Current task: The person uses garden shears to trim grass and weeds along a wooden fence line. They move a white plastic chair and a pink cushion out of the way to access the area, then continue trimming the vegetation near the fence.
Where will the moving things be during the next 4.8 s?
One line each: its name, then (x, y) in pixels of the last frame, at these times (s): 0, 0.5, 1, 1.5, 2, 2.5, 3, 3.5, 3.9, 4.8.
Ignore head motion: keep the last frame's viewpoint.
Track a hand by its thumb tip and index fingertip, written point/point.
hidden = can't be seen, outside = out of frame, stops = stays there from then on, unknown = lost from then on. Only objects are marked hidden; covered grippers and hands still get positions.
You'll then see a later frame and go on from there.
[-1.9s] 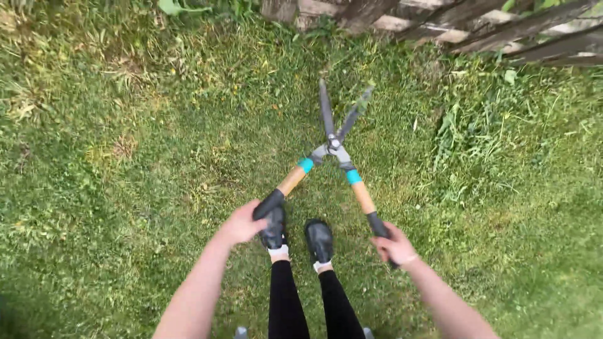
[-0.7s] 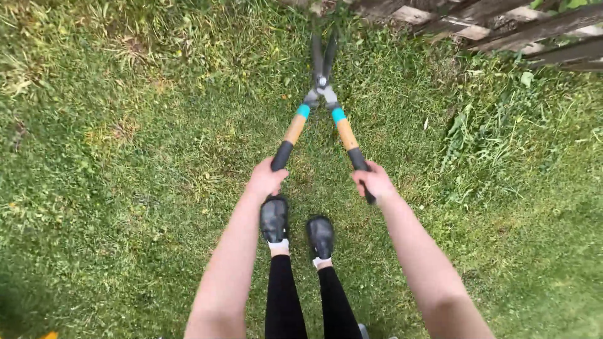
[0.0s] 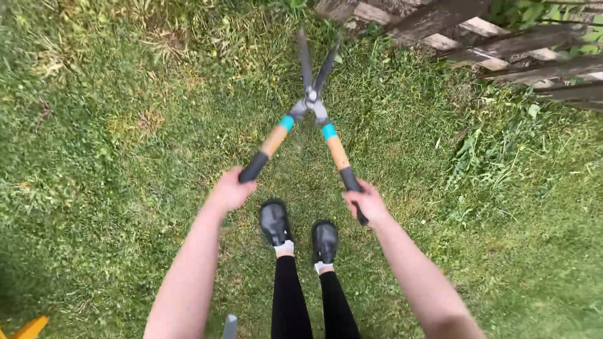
garden shears with wooden handles and teal bands: (311, 104) (283, 97) (278, 103) (275, 90) (267, 77) (200, 138) (249, 86) (264, 63) (273, 58) (262, 147)
left hand: (258, 188)/(251, 182) (254, 194)/(247, 193) (235, 195)/(228, 191) (243, 182)/(237, 178) (238, 165)/(233, 160) (229, 245)/(222, 241) (212, 185)/(212, 177) (267, 178)/(267, 171) (278, 166)/(277, 165) (276, 263)/(270, 256)
right hand: (342, 197)/(346, 186) (297, 201)/(299, 201) (329, 196)/(330, 186) (300, 187)/(305, 181) (277, 172)/(280, 170) (274, 213)/(272, 197) (321, 176)/(321, 167) (351, 137)/(356, 132) (347, 142)/(352, 137) (350, 216)/(345, 192)

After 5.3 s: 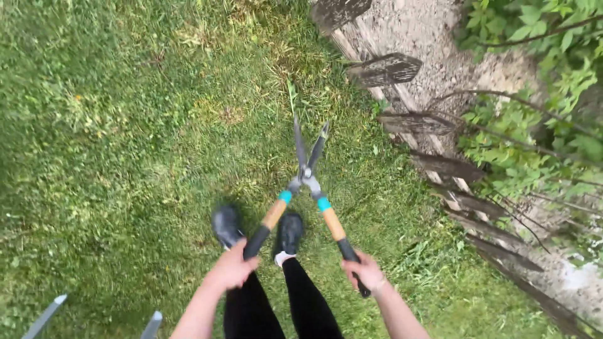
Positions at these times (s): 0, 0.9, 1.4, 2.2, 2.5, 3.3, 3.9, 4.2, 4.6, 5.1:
garden shears with wooden handles and teal bands: (305, 180) (310, 94) (302, 98) (254, 73) (254, 40) (178, 35) (234, 28) (230, 15) (207, 58) (227, 33)
left hand: (259, 261)/(255, 252) (268, 143)/(258, 136) (262, 160)/(259, 159) (176, 111)/(173, 113) (181, 67)/(181, 67) (140, 133)/(141, 137) (157, 72)/(158, 73) (178, 78)/(178, 81) (160, 134)/(160, 138) (170, 104)/(168, 107)
right hand: (340, 265)/(345, 263) (304, 170)/(307, 168) (289, 175)/(291, 174) (269, 176)/(271, 179) (252, 133)/(259, 134) (190, 132)/(200, 131) (260, 130)/(265, 125) (219, 105)/(223, 107) (216, 155)/(221, 149) (249, 121)/(254, 119)

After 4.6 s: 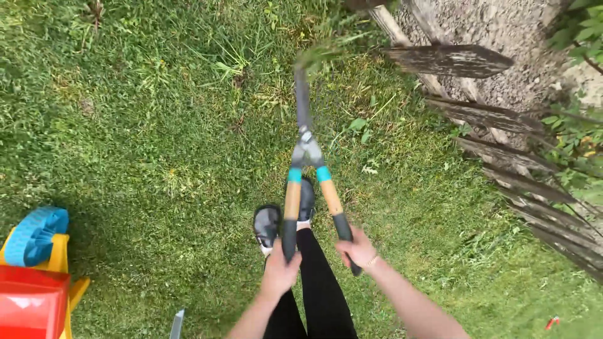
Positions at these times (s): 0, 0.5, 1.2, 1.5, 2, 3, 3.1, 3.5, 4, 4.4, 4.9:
garden shears with wooden handles and teal bands: (306, 147) (324, 119) (311, 111) (315, 106) (376, 195) (323, 91) (323, 94) (338, 163) (346, 91) (341, 97) (299, 110)
left hand: (298, 252)/(291, 246) (293, 214)/(284, 207) (286, 208)/(271, 205) (282, 197)/(270, 191) (321, 276)/(316, 261) (285, 176)/(275, 166) (286, 180)/(274, 169) (286, 239)/(285, 224) (296, 165)/(287, 152) (306, 184)/(296, 177) (255, 215)/(250, 203)
right hand: (336, 247)/(336, 237) (362, 212)/(363, 206) (319, 215)/(326, 210) (310, 207)/(316, 202) (354, 297)/(363, 301) (315, 187)/(322, 183) (313, 190)/(321, 185) (325, 256)/(333, 255) (353, 189)/(358, 184) (340, 198)/(341, 205) (349, 208)/(349, 204)

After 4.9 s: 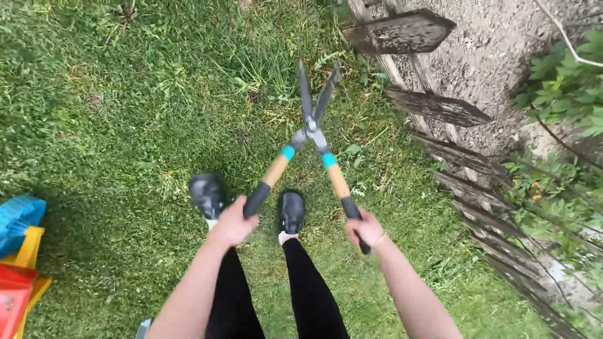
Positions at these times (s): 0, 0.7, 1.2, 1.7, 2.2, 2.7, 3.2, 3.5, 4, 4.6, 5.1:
garden shears with wooden handles and teal bands: (311, 132) (280, 80) (286, 54) (292, 66) (329, 145) (259, 152) (185, 138) (201, 141) (200, 142) (192, 139) (188, 145)
left hand: (259, 223)/(255, 211) (212, 141)/(201, 131) (226, 100)/(219, 88) (231, 125)/(224, 118) (265, 154)/(263, 171) (241, 264)/(229, 262) (239, 227)/(227, 232) (262, 220)/(251, 224) (262, 220)/(252, 223) (258, 226)/(249, 231) (250, 236)/(240, 239)
right hand: (345, 225)/(345, 221) (264, 193)/(270, 190) (266, 158)/(274, 157) (261, 153)/(271, 154) (261, 205)/(261, 217) (278, 256)/(287, 253) (314, 84)/(325, 71) (329, 45)/(318, 11) (328, 112)/(331, 107) (310, 48)/(315, 27) (325, 64)/(347, 61)

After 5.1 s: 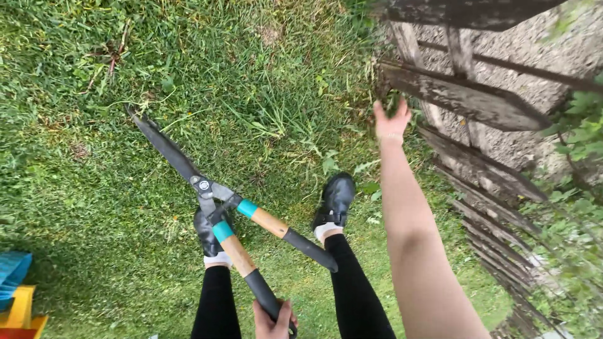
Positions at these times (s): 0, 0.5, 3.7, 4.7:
garden shears with wooden handles and teal bands: (209, 191) (208, 194) (211, 181) (254, 182)
left hand: (288, 301)/(276, 304) (283, 303)/(272, 305) (282, 300)/(269, 300) outside
right hand: (373, 103)/(397, 98) (346, 126)/(352, 113) (394, 135)/(396, 125) (298, 335)/(301, 323)

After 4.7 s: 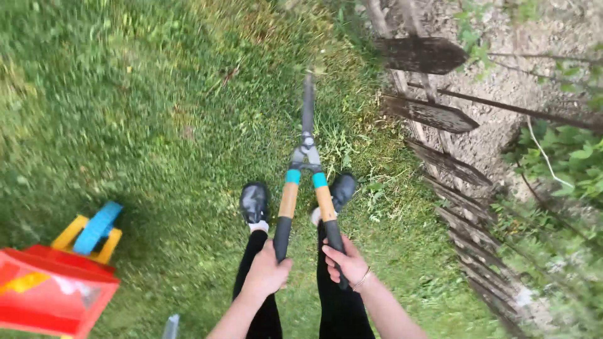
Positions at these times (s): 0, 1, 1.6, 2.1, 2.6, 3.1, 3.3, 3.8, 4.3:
garden shears with wooden handles and teal bands: (307, 152) (355, 78) (349, 68) (352, 133) (352, 95) (345, 94) (349, 89) (345, 79) (371, 194)
left hand: (287, 260)/(281, 253) (311, 128)/(300, 131) (316, 112)/(304, 110) (302, 156)/(294, 135) (277, 117)/(274, 115) (300, 150)/(290, 141) (285, 120)/(279, 114) (307, 107)/(298, 108) (306, 197)/(315, 192)
right hand: (324, 248)/(325, 244) (331, 160)/(336, 159) (318, 155)/(319, 154) (284, 197)/(287, 200) (336, 204)/(338, 197) (314, 187)/(322, 184) (340, 192)/(343, 185) (278, 155)/(284, 161) (302, 279)/(309, 284)

